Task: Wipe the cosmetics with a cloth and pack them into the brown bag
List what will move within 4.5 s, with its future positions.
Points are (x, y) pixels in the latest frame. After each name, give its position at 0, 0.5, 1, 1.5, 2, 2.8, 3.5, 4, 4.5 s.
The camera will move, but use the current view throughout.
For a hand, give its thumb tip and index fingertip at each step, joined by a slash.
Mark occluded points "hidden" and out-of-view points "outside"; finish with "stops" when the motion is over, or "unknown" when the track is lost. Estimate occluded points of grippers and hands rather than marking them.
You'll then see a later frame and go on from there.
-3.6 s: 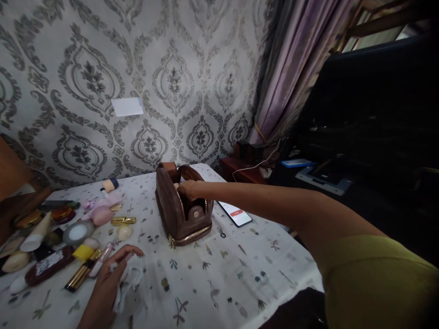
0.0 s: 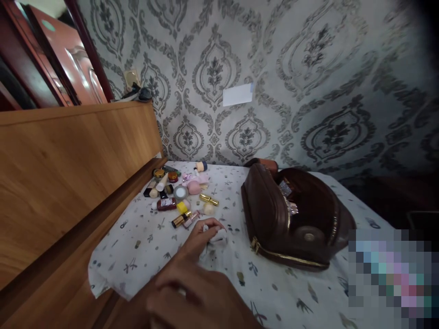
white wiping cloth: (217, 238) (166, 180) (176, 195) (190, 218) (214, 257) (207, 227) (181, 175) (204, 197) (223, 234)
frosted jar with gold lid: (158, 174) (160, 173) (161, 172) (179, 192) (228, 244) (220, 247) (222, 250) (230, 241) (233, 248)
left hand: (221, 225)/(223, 231) (167, 173)/(167, 173) (165, 174)/(162, 171) unknown
right hand: (158, 328)/(135, 315) (213, 250)/(207, 253) (213, 254)/(206, 256) (214, 249)/(208, 253) (234, 239)/(222, 233) (232, 238)/(215, 238) (231, 240)/(217, 235) (241, 233)/(225, 232) (238, 236)/(223, 232)

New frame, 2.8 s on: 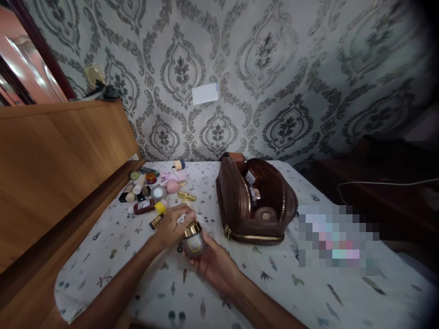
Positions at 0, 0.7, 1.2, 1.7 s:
white wiping cloth: (181, 222) (158, 175) (180, 194) (194, 226)
frosted jar with gold lid: (193, 239) (195, 216) (199, 215) (194, 234)
left hand: (191, 210)/(192, 219) (167, 172)/(165, 165) (175, 186)/(184, 179) (203, 214)/(210, 218)
right hand: (202, 228)/(189, 231) (202, 229)/(191, 228) (210, 222)/(198, 223) (207, 225)/(196, 224)

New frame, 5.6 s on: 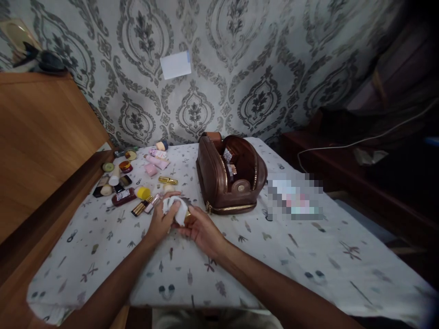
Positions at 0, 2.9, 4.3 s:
white wiping cloth: (176, 209) hidden (165, 210)
right hand: (188, 207)/(187, 208) (190, 213)/(183, 219) (181, 211)/(180, 227)

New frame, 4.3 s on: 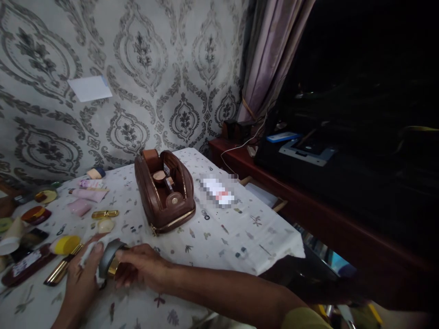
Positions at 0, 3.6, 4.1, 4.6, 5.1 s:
white wiping cloth: (93, 256) (126, 250) stops
frosted jar with gold lid: (112, 260) (160, 176) stops
left hand: (101, 242)/(107, 236) (117, 242)/(119, 242) (118, 242)/(120, 241) (118, 244)/(119, 244) (120, 243)/(123, 244)
right hand: (112, 249)/(114, 270) (168, 185)/(161, 184) (175, 184)/(170, 180) (177, 179)/(168, 177) (172, 181)/(165, 178)

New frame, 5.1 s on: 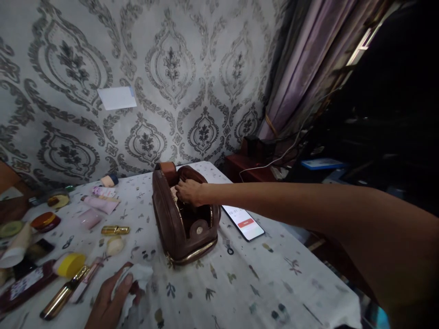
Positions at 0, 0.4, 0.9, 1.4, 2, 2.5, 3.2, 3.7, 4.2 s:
white wiping cloth: (136, 284) (136, 285) (136, 285) (136, 285) (136, 285) (134, 284) (121, 291) (118, 287) (115, 282)
left hand: (128, 275)/(130, 273) (131, 275)/(132, 289) unknown
right hand: (190, 201)/(182, 196) (189, 203)/(180, 196) (179, 214)/(175, 210) (187, 208)/(176, 202) (191, 200)/(186, 196) (192, 197)/(183, 196) outside unknown

